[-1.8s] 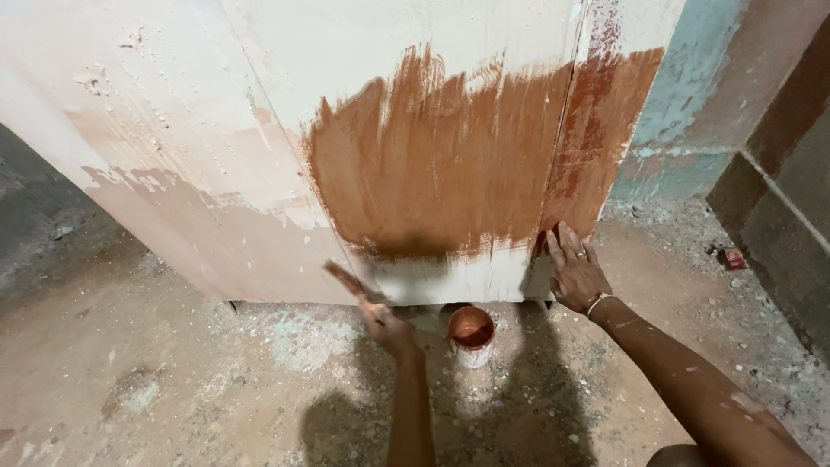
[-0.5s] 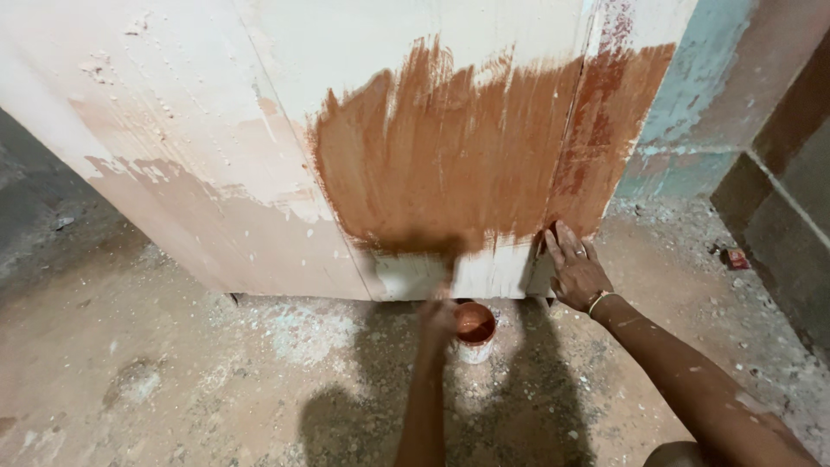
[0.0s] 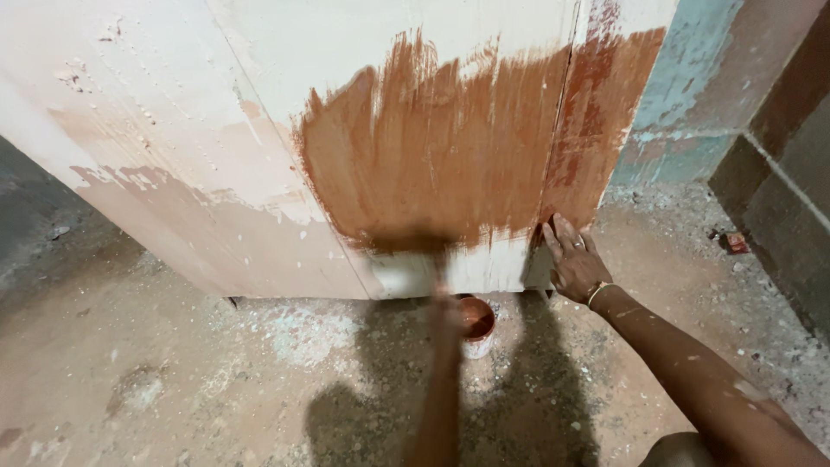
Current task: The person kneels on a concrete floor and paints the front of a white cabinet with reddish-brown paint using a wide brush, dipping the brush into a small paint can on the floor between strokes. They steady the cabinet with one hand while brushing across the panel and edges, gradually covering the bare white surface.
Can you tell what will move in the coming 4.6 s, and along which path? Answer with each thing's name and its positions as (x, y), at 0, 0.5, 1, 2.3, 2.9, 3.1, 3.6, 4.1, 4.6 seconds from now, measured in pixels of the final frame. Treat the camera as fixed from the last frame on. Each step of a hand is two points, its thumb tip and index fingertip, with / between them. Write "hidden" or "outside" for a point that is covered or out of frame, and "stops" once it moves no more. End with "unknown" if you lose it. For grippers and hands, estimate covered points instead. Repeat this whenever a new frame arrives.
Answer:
wide paint brush: (440, 272) (381, 283) (497, 271) (362, 292) (448, 279) (389, 289) (471, 272) (387, 279) (470, 281)
left hand: (449, 292)/(443, 270) (400, 292)/(384, 281) (505, 300)/(492, 273) (383, 303)/(372, 290) (462, 299)/(447, 283) (405, 301)/(393, 288) (478, 293)/(472, 272) (403, 295)/(389, 280) (469, 301)/(470, 287)
right hand: (554, 270)/(545, 220) (563, 269)/(556, 220) (555, 279)/(545, 229) (570, 281)/(559, 233) (524, 298)/(508, 250) (549, 303)/(535, 258) (533, 334)/(508, 287) (555, 306)/(544, 255) (473, 296)/(474, 278)

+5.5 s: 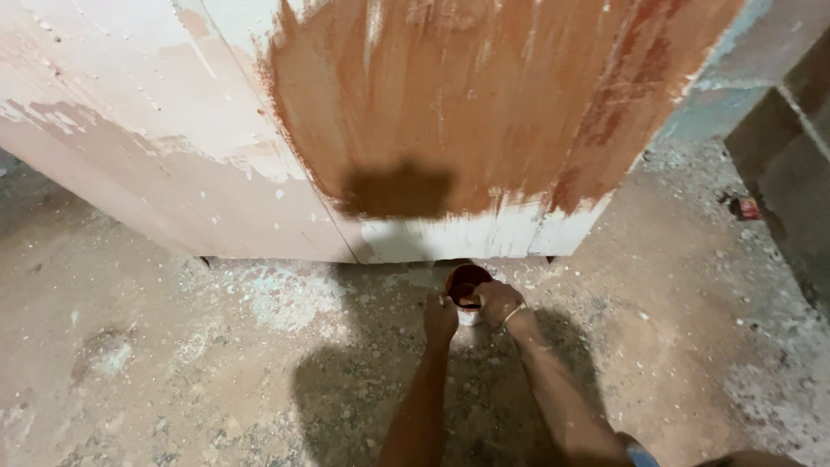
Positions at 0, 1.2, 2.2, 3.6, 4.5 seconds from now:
wide paint brush: (469, 296) (491, 290) (470, 275) (511, 267) (468, 292)
small paint can: (468, 293) (397, 339) (401, 350) stops
left hand: (450, 285)/(434, 281) (373, 331)/(360, 328) (419, 258)/(415, 204) (432, 263)/(418, 205) (435, 264)/(420, 209)
right hand: (477, 304)/(472, 296) (523, 328)/(511, 307) (485, 304)/(483, 278) (510, 302)/(516, 270) (489, 321)/(486, 294)

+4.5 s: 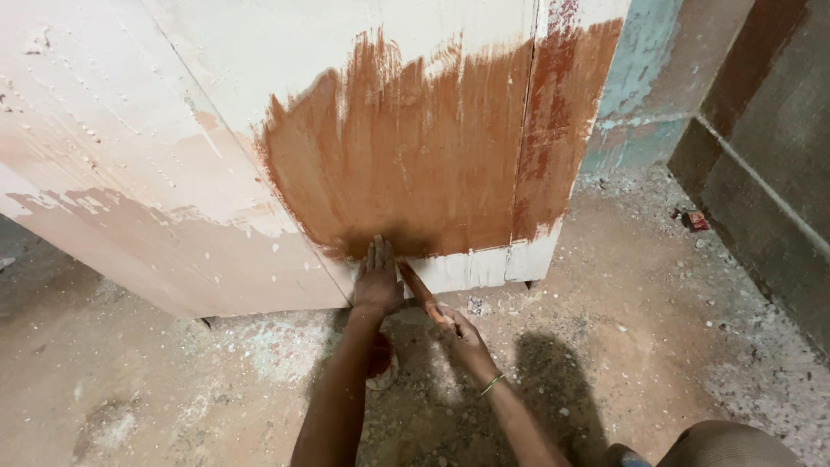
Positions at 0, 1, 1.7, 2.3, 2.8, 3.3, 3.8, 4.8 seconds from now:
wide paint brush: (427, 300) (521, 283) (500, 288) (450, 299) (495, 270) (480, 289) (451, 330) (419, 290)
right hand: (445, 321)/(443, 301) (511, 300)/(519, 286) (494, 315)/(502, 295) (463, 324)/(461, 306) (495, 295)/(498, 276) (485, 304)/(487, 287) (448, 334)/(449, 314) (433, 316)/(429, 296)

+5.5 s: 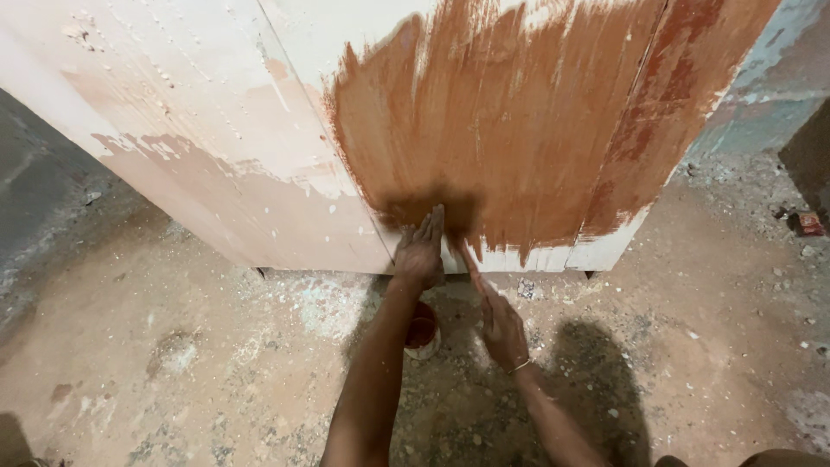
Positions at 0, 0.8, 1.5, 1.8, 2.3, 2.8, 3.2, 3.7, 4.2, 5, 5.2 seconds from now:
wide paint brush: (472, 270) (524, 247) (510, 251) (493, 307) (487, 267) (487, 253) (465, 291) (459, 280) (442, 241) (468, 292) (531, 295)
left hand: (430, 258)/(438, 205) (429, 262)/(436, 208) (432, 260)/(436, 206) (431, 263)/(437, 208) (432, 261)/(437, 207) (429, 254)/(435, 204) (409, 254)/(413, 216) (395, 257)/(389, 220) (396, 257)/(381, 216) (407, 257)/(393, 220) (424, 263)/(405, 226)
right hand: (485, 302)/(484, 279) (526, 290)/(530, 265) (517, 291)/(515, 268) (501, 320)/(499, 305) (497, 302)/(498, 281) (492, 288)/(491, 267) (474, 314)/(470, 288) (473, 306)/(469, 286) (461, 279)/(455, 256) (480, 305)/(479, 284) (537, 306)/(541, 292)

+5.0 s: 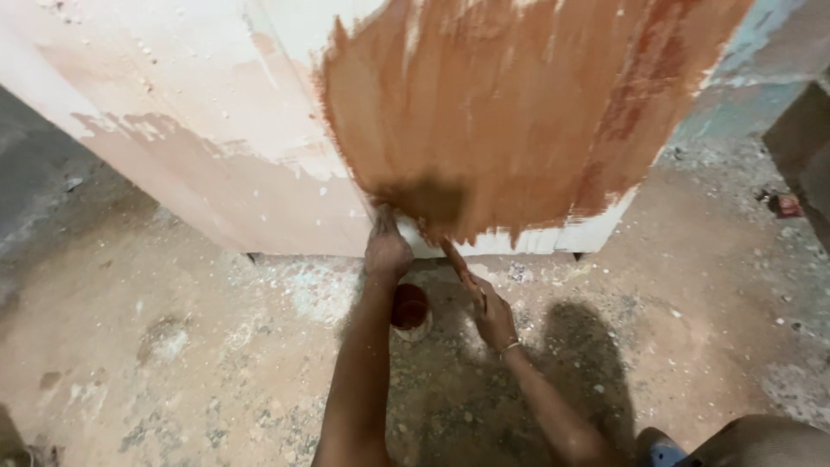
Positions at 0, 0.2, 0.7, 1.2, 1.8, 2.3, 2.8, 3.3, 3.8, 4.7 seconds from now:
wide paint brush: (460, 267) (520, 270) (581, 283) (704, 225) (755, 227) (662, 271) (635, 269) (650, 231) (674, 222) (535, 281)
left hand: (400, 235)/(385, 198) (416, 241)/(397, 204) (471, 268)/(461, 230) (576, 236)/(560, 192) (575, 249)/(542, 210) (560, 234)/(525, 203) (548, 226)/(514, 195) (539, 224)/(506, 192) (534, 221)/(501, 190) (527, 211)/(496, 184)
right hand: (471, 280)/(471, 260) (527, 279)/(530, 266) (588, 288)/(590, 278) (699, 262)/(699, 242) (748, 275)/(754, 243) (669, 276)/(670, 263) (640, 283)/(638, 267) (651, 262)/(657, 247) (664, 256)/(677, 234) (543, 277)/(541, 252)

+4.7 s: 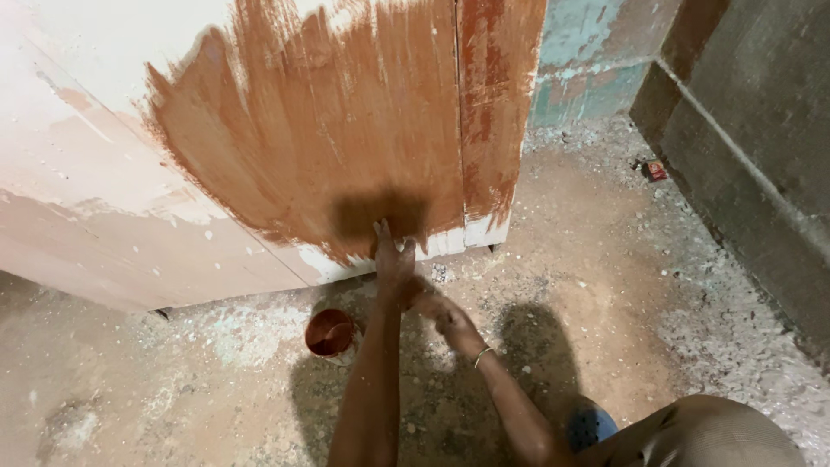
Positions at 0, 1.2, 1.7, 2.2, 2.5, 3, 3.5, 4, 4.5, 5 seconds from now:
wide paint brush: (429, 300) (459, 258) (528, 254) (459, 254) (488, 244) (494, 249) (416, 286) (467, 203) (464, 260) (440, 237)
left hand: (413, 231)/(380, 209) (407, 229)/(372, 206) (404, 229)/(370, 205) (401, 228)/(368, 203) (401, 229)/(367, 204) (401, 231)/(366, 206) (398, 231)/(365, 202) (398, 232)/(363, 205) (396, 232)/(361, 204) (405, 246)/(399, 242)
right hand: (434, 294)/(431, 270) (455, 266)/(466, 252) (513, 252)/(529, 242) (462, 268)/(466, 256) (480, 251)/(495, 242) (484, 259)/(498, 247) (421, 288)/(415, 275) (474, 238)/(477, 213) (468, 267)/(466, 243) (430, 251)/(449, 237)

